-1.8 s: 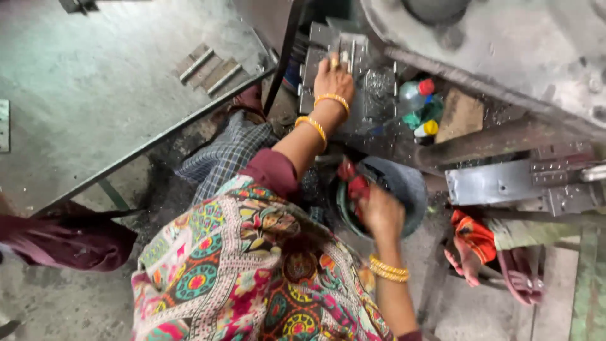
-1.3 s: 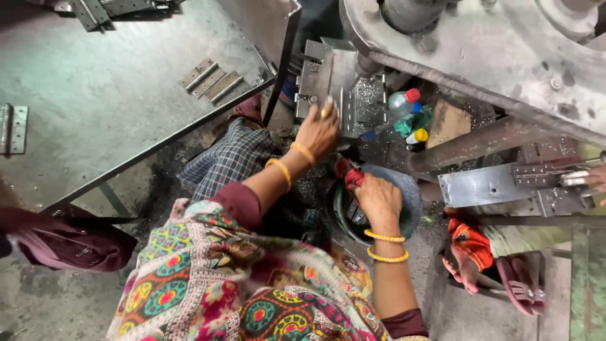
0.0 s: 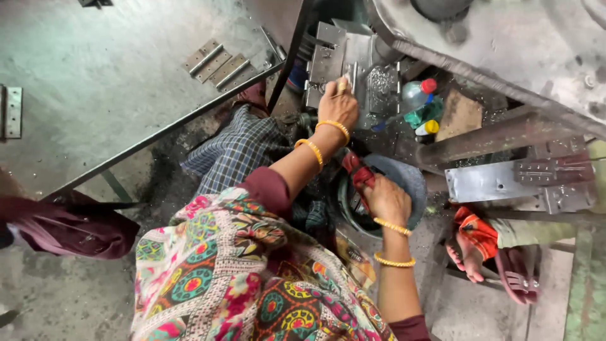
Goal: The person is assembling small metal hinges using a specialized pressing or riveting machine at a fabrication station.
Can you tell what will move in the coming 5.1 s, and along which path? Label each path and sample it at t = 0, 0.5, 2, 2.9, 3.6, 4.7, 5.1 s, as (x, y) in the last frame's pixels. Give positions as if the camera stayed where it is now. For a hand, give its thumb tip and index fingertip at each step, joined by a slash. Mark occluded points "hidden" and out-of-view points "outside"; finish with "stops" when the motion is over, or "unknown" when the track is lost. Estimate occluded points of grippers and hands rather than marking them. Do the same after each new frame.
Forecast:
crank handle wrapped in red cloth: (360, 175) (359, 185) (366, 199) (365, 184) (357, 197) stops
steel butt hinge: (349, 81) (355, 68) (355, 66) (355, 66) (355, 66) (362, 53) hidden
steel butt hinge: (205, 59) (205, 59) (219, 70) hidden (356, 92) (358, 86) (360, 74)
left hand: (352, 108)/(345, 106) (354, 100)/(349, 95) (222, 80)/(204, 56) (348, 91)/(347, 87) (358, 116)/(349, 114) (359, 107)/(352, 106) (356, 97)/(352, 97)
right hand: (359, 190)/(373, 188) (355, 195)/(366, 193) (361, 206)/(378, 204) (364, 197)/(380, 185) (356, 208)/(367, 201) (361, 206)/(367, 197) (358, 207)/(363, 200)

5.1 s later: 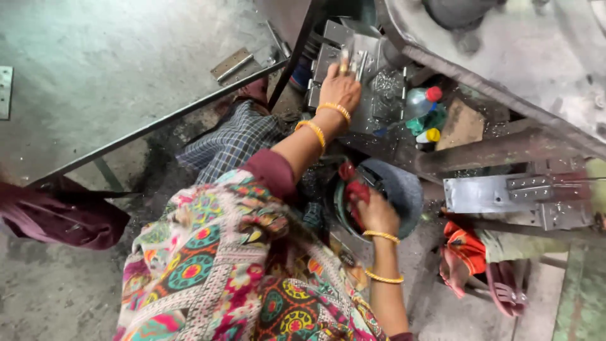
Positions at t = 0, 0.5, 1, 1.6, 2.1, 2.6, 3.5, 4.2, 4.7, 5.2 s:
steel butt hinge: (360, 63) (350, 64) (355, 92) (350, 80) (355, 87) (359, 76) (350, 49) (359, 53) stops
steel butt hinge: (232, 65) (232, 65) (232, 65) (232, 65) (232, 65) (232, 65) (232, 65) (233, 58) (216, 60) (198, 77)
left hand: (354, 87)/(350, 87) (356, 97)/(341, 84) (370, 109)/(365, 108) (355, 107)/(345, 103) (342, 117)/(332, 109) (350, 105)/(342, 109) (351, 76)/(347, 66) (235, 77)/(231, 49) (215, 64)/(207, 53) (218, 70)/(231, 49)
right hand: (354, 200)/(358, 192) (349, 192)/(361, 187) (352, 184)/(364, 177) (348, 198)/(362, 190) (343, 200)/(358, 191) (358, 202)/(364, 193) (348, 198)/(364, 194) (354, 192)/(366, 190) (354, 190)/(367, 188) (348, 198)/(359, 196)

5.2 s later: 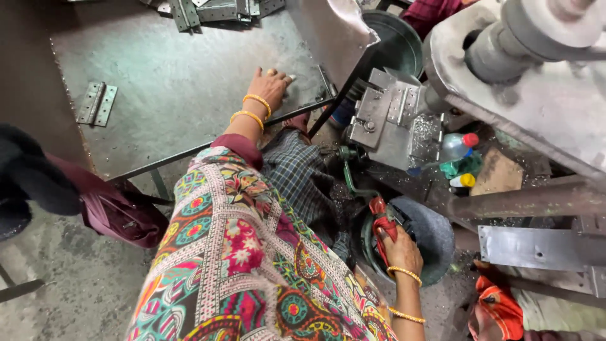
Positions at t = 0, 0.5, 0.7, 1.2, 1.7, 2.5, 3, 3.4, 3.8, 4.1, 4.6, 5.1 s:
crank handle wrapped in red cloth: (383, 225) (390, 221) (392, 222) (389, 214) (394, 208) (382, 220) (380, 223) (390, 215) (393, 217) (383, 231) (385, 223) (393, 211)
steel butt hinge: (402, 104) (402, 104) (402, 104) (402, 104) (402, 104) (402, 104) (402, 104) (414, 84) (416, 82) hidden hidden hidden
steel butt hinge: (267, 97) (249, 109) (247, 108) (416, 111) (400, 120) (404, 124) (402, 122) (402, 115) (403, 111) (402, 109) (401, 104) (413, 131)
left hand: (280, 93)/(295, 77) (262, 80)/(251, 62) (262, 84)/(252, 79) (407, 125)/(421, 111) (402, 144)/(392, 143) (391, 148)/(386, 141) (394, 152)/(384, 149) (400, 141)/(392, 135) (400, 135)/(395, 131) (399, 125)/(399, 119) (394, 121)/(396, 111) (427, 147)/(425, 139)
right hand: (380, 229)/(392, 229) (385, 226)/(399, 225) (387, 226)/(398, 225) (384, 217)/(398, 214) (395, 216)/(406, 211) (381, 228)/(391, 222) (387, 231)/(393, 225) (388, 223)/(401, 227) (390, 224)/(402, 227) (383, 240)/(390, 234) (384, 229)/(396, 230) (391, 214)/(405, 215)

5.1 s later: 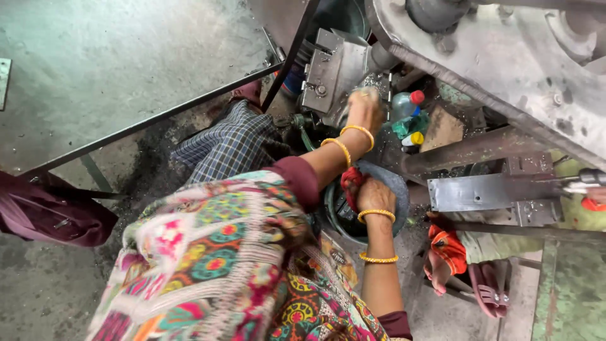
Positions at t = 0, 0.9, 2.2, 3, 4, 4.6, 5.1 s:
crank handle wrapped in red cloth: (351, 179) (348, 189) (344, 191) (345, 195) (404, 220) (374, 165) (350, 187)
steel butt hinge: (363, 97) (347, 93) (344, 88) (343, 80) (350, 65) stops
shiny steel butt hinge: hidden hidden hidden hidden hidden (112, 34) (147, 72)
steel butt hinge: hidden hidden hidden hidden hidden (119, 53) (161, 97)
steel butt hinge: hidden hidden hidden hidden hidden (205, 30) (219, 74)
steel butt hinge: hidden hidden hidden hidden outside (215, 42) (215, 42)
left hand: (377, 111)/(374, 103) (342, 120)/(334, 113) (346, 112)/(336, 108) (345, 103)/(341, 96) outside (185, 46)/(189, 34) (329, 82)/(331, 69)
right hand: (350, 183)/(363, 182) (347, 194)/(359, 194) (345, 194)/(353, 194) (346, 201)/(357, 197) (436, 222)/(437, 223) (395, 164)/(398, 172) (347, 197)/(361, 191)

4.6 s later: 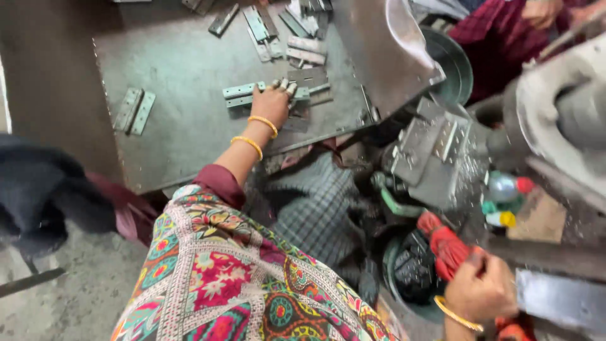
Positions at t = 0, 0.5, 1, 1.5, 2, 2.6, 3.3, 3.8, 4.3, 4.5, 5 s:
crank handle wrapped in red cloth: (448, 246) (410, 257) (410, 257) (409, 258) (411, 261) (397, 266) (416, 253) (419, 247) (399, 269) (418, 258) (414, 263)
steel butt hinge: (449, 140) (449, 140) (449, 140) (462, 151) (459, 143) hidden hidden hidden hidden hidden hidden
steel butt hinge: hidden (419, 150) (426, 167) (427, 159) (429, 152) (441, 133) (464, 168) (424, 169) (431, 168) (435, 161) (435, 161)
shiny steel butt hinge: (243, 95) (254, 121) stops
steel butt hinge: (246, 111) (262, 145) stops
steel butt hinge: (311, 94) (318, 138) stops
left hand: (284, 98)/(290, 89) (412, 151)/(416, 139) (428, 196)/(417, 192) (422, 184)/(412, 180) (424, 175)/(417, 167) (431, 160)/(425, 153) (471, 197)/(471, 189) (422, 197)/(412, 188) (425, 193)/(416, 186) (427, 194)/(416, 192) (431, 189)/(420, 186)
right hand: (474, 253)/(476, 262) (407, 270)/(423, 266) (412, 275)/(426, 268) (407, 274)/(418, 274) (408, 273)/(421, 273) (402, 280)/(413, 275) (415, 258)/(432, 262) (419, 259)/(434, 258) (400, 277)/(416, 274) (416, 269)/(428, 268) (414, 274)/(425, 269)

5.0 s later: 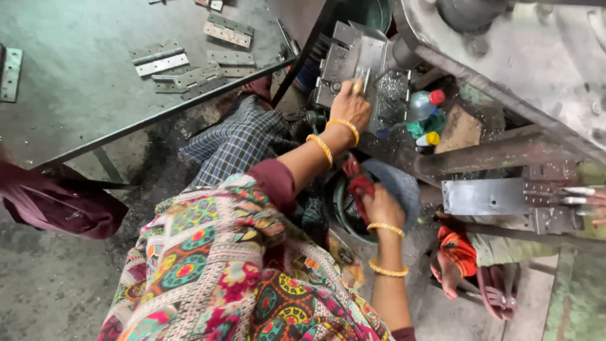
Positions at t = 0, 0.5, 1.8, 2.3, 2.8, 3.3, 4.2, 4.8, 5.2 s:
crank handle wrapped in red cloth: (360, 186) (363, 182) (357, 188) (357, 168) (361, 188) (362, 183) (351, 194) (362, 182) (353, 194)
steel butt hinge: (364, 81) (368, 66) (368, 61) (368, 61) (368, 61) (368, 61) (377, 44) hidden hidden
steel butt hinge: (200, 78) (200, 78) (200, 78) (215, 68) (363, 141) (360, 101) (364, 79) (366, 62) (360, 66)
left hand: (363, 110)/(354, 110) (365, 97)/(357, 100) (323, 71)/(324, 59) (211, 67)/(217, 62) (354, 126)/(359, 115) (362, 120)/(355, 112) (361, 102)/(356, 94) (364, 88)/(359, 80) (359, 96)/(356, 84)
right hand: (360, 194)/(370, 188) (360, 196)/(371, 197) (354, 196)/(368, 195) (349, 157)/(362, 145) (364, 152)/(370, 137) (363, 197)/(375, 190) (349, 198)/(356, 193) (359, 192)/(370, 195) (349, 197)/(362, 197)

